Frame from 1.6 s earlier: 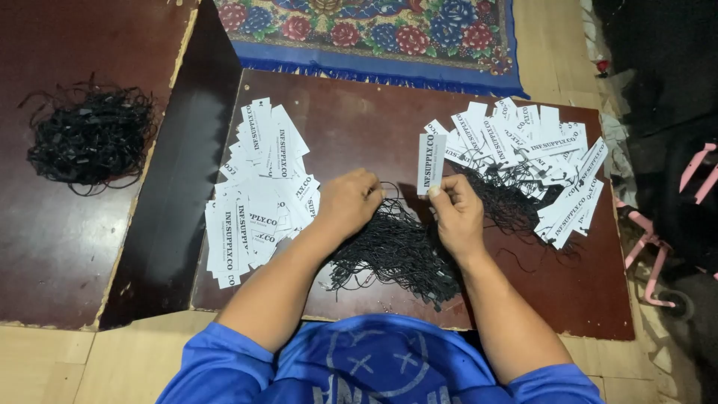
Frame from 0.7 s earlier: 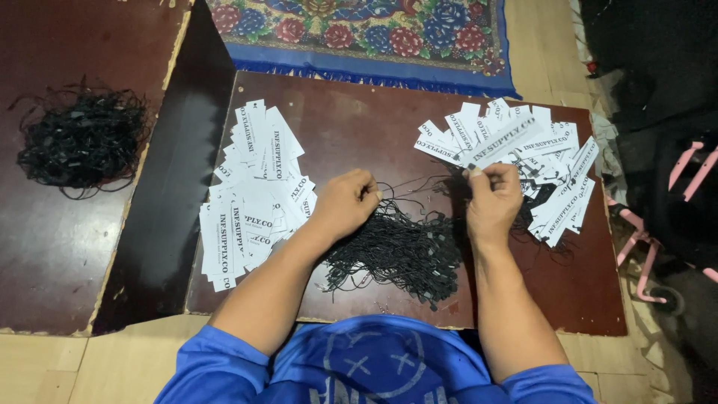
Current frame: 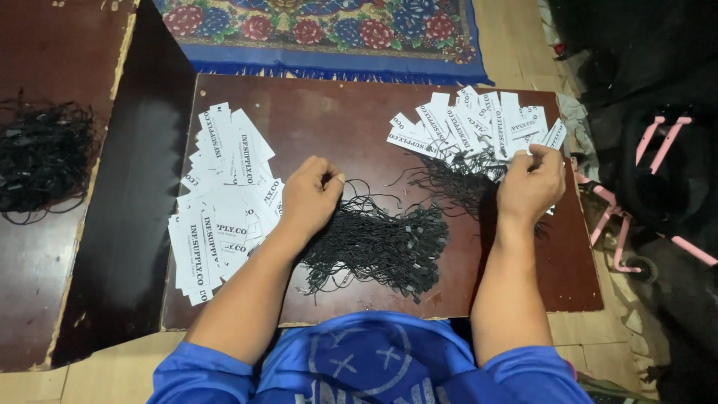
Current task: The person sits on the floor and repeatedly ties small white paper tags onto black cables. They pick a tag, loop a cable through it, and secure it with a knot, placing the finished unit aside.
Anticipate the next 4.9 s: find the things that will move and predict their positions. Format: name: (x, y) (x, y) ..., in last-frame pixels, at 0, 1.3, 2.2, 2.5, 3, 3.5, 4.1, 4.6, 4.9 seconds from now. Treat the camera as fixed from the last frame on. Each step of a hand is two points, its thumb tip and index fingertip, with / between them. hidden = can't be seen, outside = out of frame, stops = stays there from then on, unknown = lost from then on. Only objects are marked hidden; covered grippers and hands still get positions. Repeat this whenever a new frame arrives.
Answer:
white printed paper tag: (518, 132) (505, 124) stops
left hand: (340, 178)/(337, 181) (368, 200)/(372, 180) (365, 196)/(364, 196) (361, 196)/(361, 192) (374, 200)/(372, 197) (380, 202)/(379, 202) (361, 185)/(361, 188) (363, 186)/(359, 189) (375, 200)/(369, 206)
right hand: (529, 156)/(531, 151) (396, 198)/(405, 200) (404, 187)/(398, 186) (426, 174)/(418, 171) (398, 196)/(390, 188) (377, 208)/(381, 212) (409, 190)/(411, 201) (406, 184)/(407, 173) (377, 208)/(374, 201)

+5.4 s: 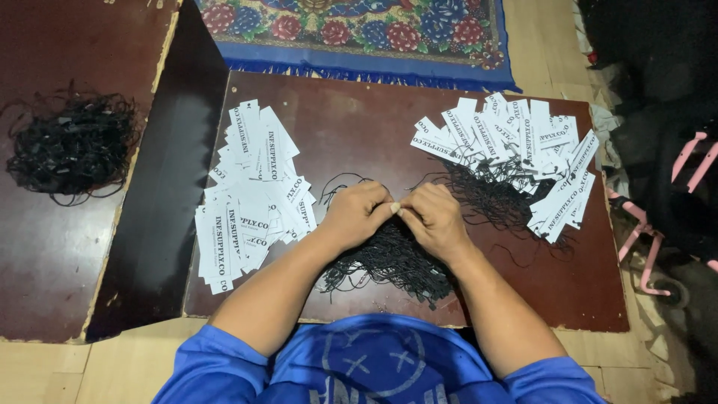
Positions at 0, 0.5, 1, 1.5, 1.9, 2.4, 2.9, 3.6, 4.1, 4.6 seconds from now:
white printed paper tag: hidden hidden hidden (250, 127) (251, 127) (329, 138) (387, 190) (389, 217) stops
left hand: (396, 202)/(389, 209) (344, 164)/(332, 161) (274, 158)/(251, 150) (252, 147)/(251, 150) (255, 150)/(247, 142) (319, 153)/(331, 146) (375, 199)/(390, 178) (396, 211)/(408, 186) stops
right hand: (398, 208)/(400, 211) (404, 196)/(406, 198) (406, 196)/(408, 200) (406, 196)/(409, 198) (406, 196)/(409, 199) (406, 196)/(408, 200) (410, 193)/(410, 198) stops

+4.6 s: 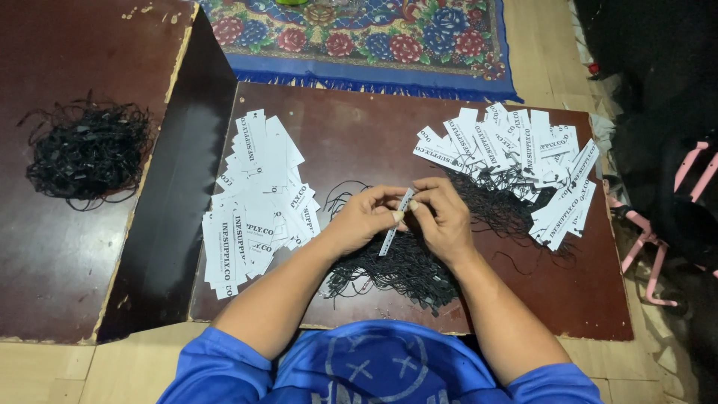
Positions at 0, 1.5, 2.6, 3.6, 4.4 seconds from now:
white printed paper tag: (396, 222) (395, 224) (395, 232) (402, 241) (396, 241)
left hand: (403, 217)/(410, 191) (404, 220)/(408, 195) (398, 208)/(406, 202) (397, 209)/(399, 212) (393, 209)/(396, 213)
right hand: (413, 200)/(414, 201) (409, 201)/(410, 204) (406, 206)/(408, 207) (403, 211)/(405, 214) (402, 212)/(406, 217)

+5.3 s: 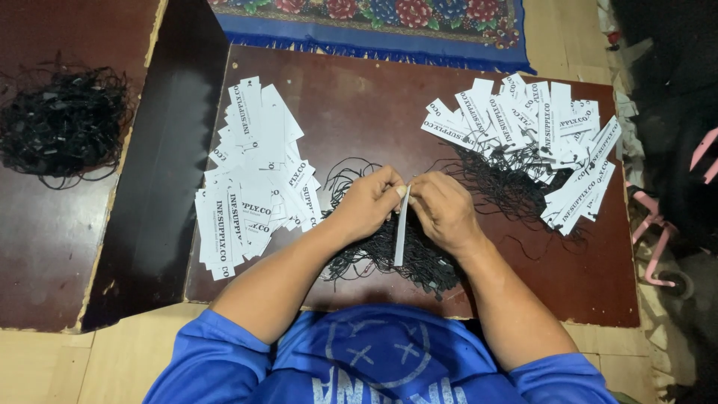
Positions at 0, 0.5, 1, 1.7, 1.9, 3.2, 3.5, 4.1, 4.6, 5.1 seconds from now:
white printed paper tag: (403, 224) (405, 224) (404, 224) (400, 223) (400, 223) (394, 203) (389, 195) (395, 179) (410, 163) (424, 154)
left hand: (400, 189)/(403, 195) (402, 189)/(404, 193) (403, 190)/(405, 192) (403, 189)/(406, 191) (401, 190)/(404, 192) (394, 181)/(396, 184) (392, 171)/(393, 176) (392, 178)/(394, 173) (400, 192)/(401, 192) (388, 172)/(387, 180)
right hand: (406, 194)/(410, 197) (408, 192)/(412, 197) (409, 192)/(412, 196) (410, 191)/(412, 195) (409, 192)/(411, 195) (409, 195)/(410, 191) (410, 193)/(410, 187) (417, 190)/(420, 187) (426, 183)/(430, 180) (435, 176)/(436, 174)

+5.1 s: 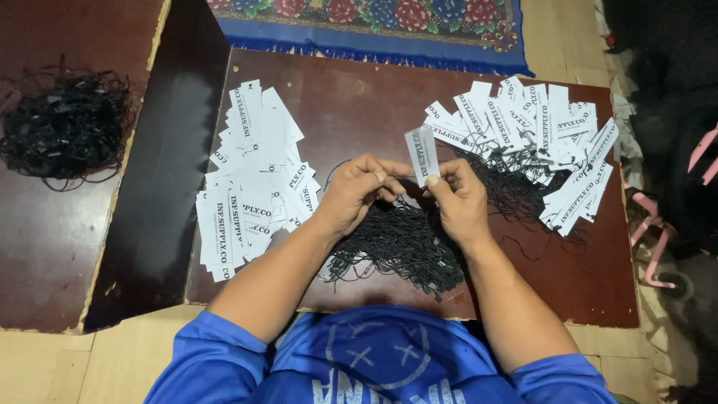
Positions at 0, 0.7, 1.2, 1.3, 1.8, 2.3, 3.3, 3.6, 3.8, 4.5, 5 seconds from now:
white printed paper tag: (423, 156) (419, 152) (428, 147) (433, 144) (527, 120) (587, 126) (573, 198) stops
thin black cord: (406, 183) (414, 196) (415, 193) (417, 187) (452, 172) (535, 180) hidden hidden hidden hidden hidden
left hand: (387, 174)/(386, 182) (394, 193)/(394, 192) (394, 191)/(394, 193) (397, 193)/(395, 194) (396, 192)/(396, 192) (367, 162)/(369, 163) (388, 186)/(390, 179) (386, 185)/(391, 178) (387, 185)/(392, 178) (414, 217)/(423, 190) (411, 220)/(409, 219)
right hand: (434, 178)/(435, 175) (432, 179)/(433, 177) (438, 175)/(437, 175) (444, 173)/(443, 172) (531, 155)/(542, 144) (594, 165)/(602, 151) (450, 184)/(448, 179) (440, 205)/(444, 201) (440, 205)/(446, 206) (417, 202)/(417, 196) (452, 173)/(452, 169)

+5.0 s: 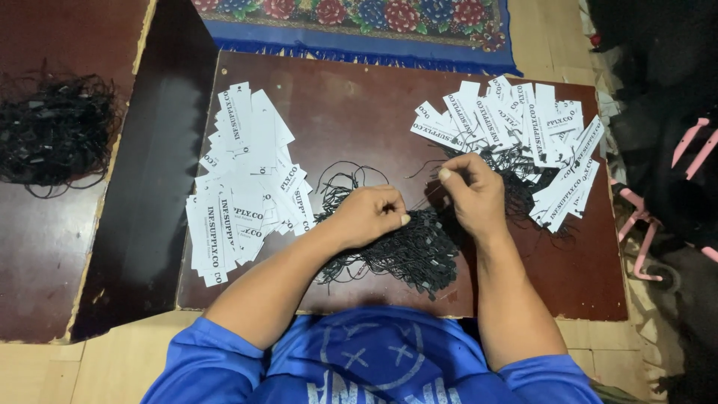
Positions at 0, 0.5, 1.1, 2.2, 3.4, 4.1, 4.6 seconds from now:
thin black cord: (425, 195) (410, 201) (417, 195) (389, 175) (395, 195) stops
left hand: (405, 220)/(402, 218) (399, 209)/(401, 209) (397, 207)/(399, 207) (353, 154)/(356, 148) (393, 196)/(406, 184) (395, 196)/(403, 181) (394, 193)/(394, 194)
right hand: (444, 171)/(444, 168) (417, 191)/(412, 184) (433, 179)/(433, 185) (422, 190)/(419, 188) (395, 199)/(396, 202) (392, 201)/(393, 198) (402, 194)/(403, 199)

